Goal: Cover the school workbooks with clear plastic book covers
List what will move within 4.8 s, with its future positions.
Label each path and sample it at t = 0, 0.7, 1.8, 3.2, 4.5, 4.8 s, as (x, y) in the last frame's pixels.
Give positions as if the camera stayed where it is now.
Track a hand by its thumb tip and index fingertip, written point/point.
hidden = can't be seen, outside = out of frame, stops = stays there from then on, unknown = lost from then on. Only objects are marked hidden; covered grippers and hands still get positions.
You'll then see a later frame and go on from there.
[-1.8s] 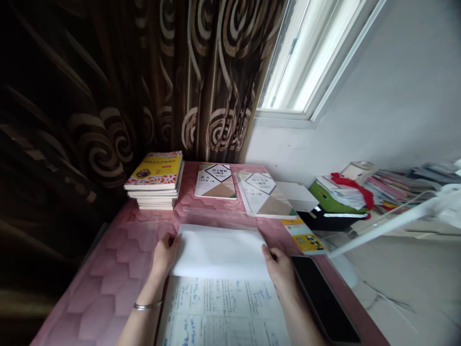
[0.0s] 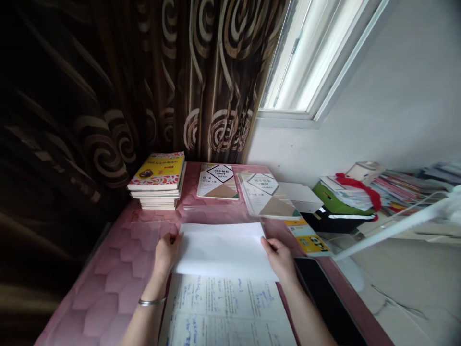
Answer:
blue and white math workbook with clear plastic cover: (225, 283) (226, 279) (225, 276) stops

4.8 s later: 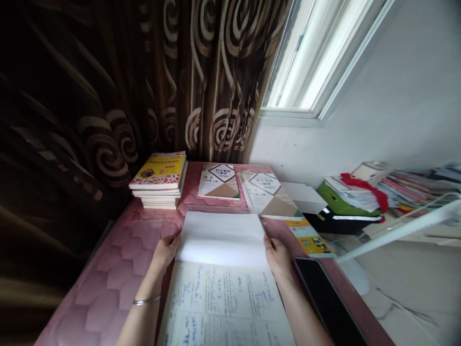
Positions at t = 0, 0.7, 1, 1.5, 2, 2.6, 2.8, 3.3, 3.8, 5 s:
blue and white math workbook with clear plastic cover: (223, 272) (223, 270) (223, 269) (228, 258) (228, 265) (228, 263) (227, 262) (227, 264) (226, 263) (230, 262)
left hand: (180, 236)/(180, 246) (180, 235)/(180, 243) (185, 232)/(184, 237) (188, 221)/(189, 225) (187, 233)/(186, 243) stops
right hand: (266, 236)/(264, 245) (263, 235)/(262, 243) (264, 235)/(264, 243) (275, 229)/(271, 234) (269, 238)/(268, 247) (272, 241)/(271, 249) (271, 239)/(270, 247) (271, 239)/(269, 246) (272, 237)/(269, 242) (274, 242)/(272, 246)

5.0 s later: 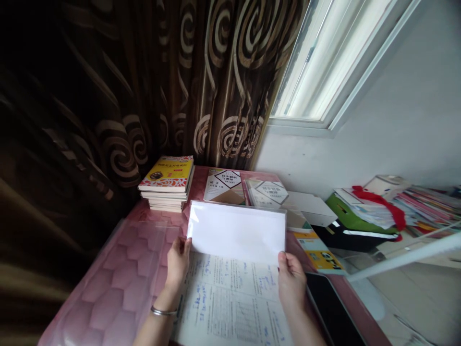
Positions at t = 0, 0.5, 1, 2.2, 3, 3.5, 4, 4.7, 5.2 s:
blue and white math workbook with clear plastic cover: (235, 269) (232, 272) (237, 272) (236, 278) (233, 274) (234, 272) (234, 269) (234, 264) (233, 262)
left hand: (190, 238)/(187, 247) (227, 224)/(233, 217) (260, 205)/(260, 209) (272, 245)/(269, 247) (270, 245)/(267, 244) (275, 247)/(273, 244) (276, 246)/(272, 246) (223, 232)/(229, 218) (191, 227)/(193, 224)
right hand: (281, 252)/(278, 257) (279, 249)/(276, 254) (283, 255)/(276, 258) (281, 249)/(277, 254) (277, 250)/(275, 254) (282, 247)/(277, 249) (281, 246)/(276, 251) (280, 247)/(277, 250) (276, 242)/(275, 247)

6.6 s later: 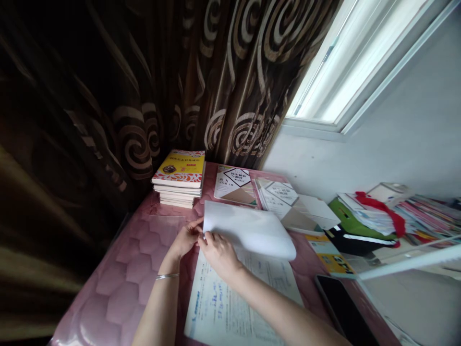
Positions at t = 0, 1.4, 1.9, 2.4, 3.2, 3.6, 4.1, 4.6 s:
blue and white math workbook with clear plastic cover: (243, 270) (243, 270) (246, 272) (251, 267) (246, 236) (245, 256) stops
left hand: (204, 237)/(208, 219) (203, 231)/(201, 235) (205, 227)/(205, 226) (208, 246)/(208, 243) unknown
right hand: (206, 242)/(201, 239) (209, 251)/(201, 239) unknown

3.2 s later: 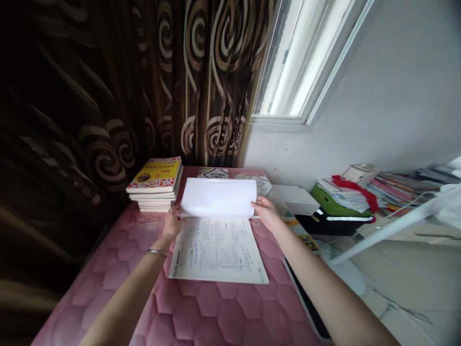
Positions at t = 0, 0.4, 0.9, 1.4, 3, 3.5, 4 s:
blue and white math workbook with clear plastic cover: (218, 231) (217, 249) (216, 248) (216, 249) (249, 218) (209, 238) (213, 238)
right hand: (250, 203)/(252, 200) (264, 252)/(258, 258) (234, 292)/(229, 262) (219, 248)/(215, 233) (260, 236)/(256, 231) (222, 274)/(208, 264) (226, 251)/(217, 239)

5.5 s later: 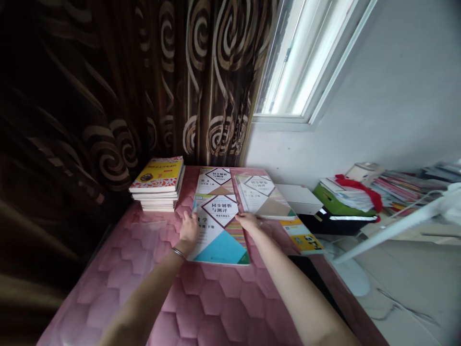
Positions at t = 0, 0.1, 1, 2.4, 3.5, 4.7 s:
blue and white math workbook with clear plastic cover: (218, 227) (218, 227) (216, 226) (217, 226) (216, 245) (215, 221)
right hand: (234, 215)/(235, 220) (235, 215)/(234, 218) (248, 258)/(239, 249) (248, 245)/(246, 247) (246, 232)/(250, 238) (250, 223)/(249, 222)

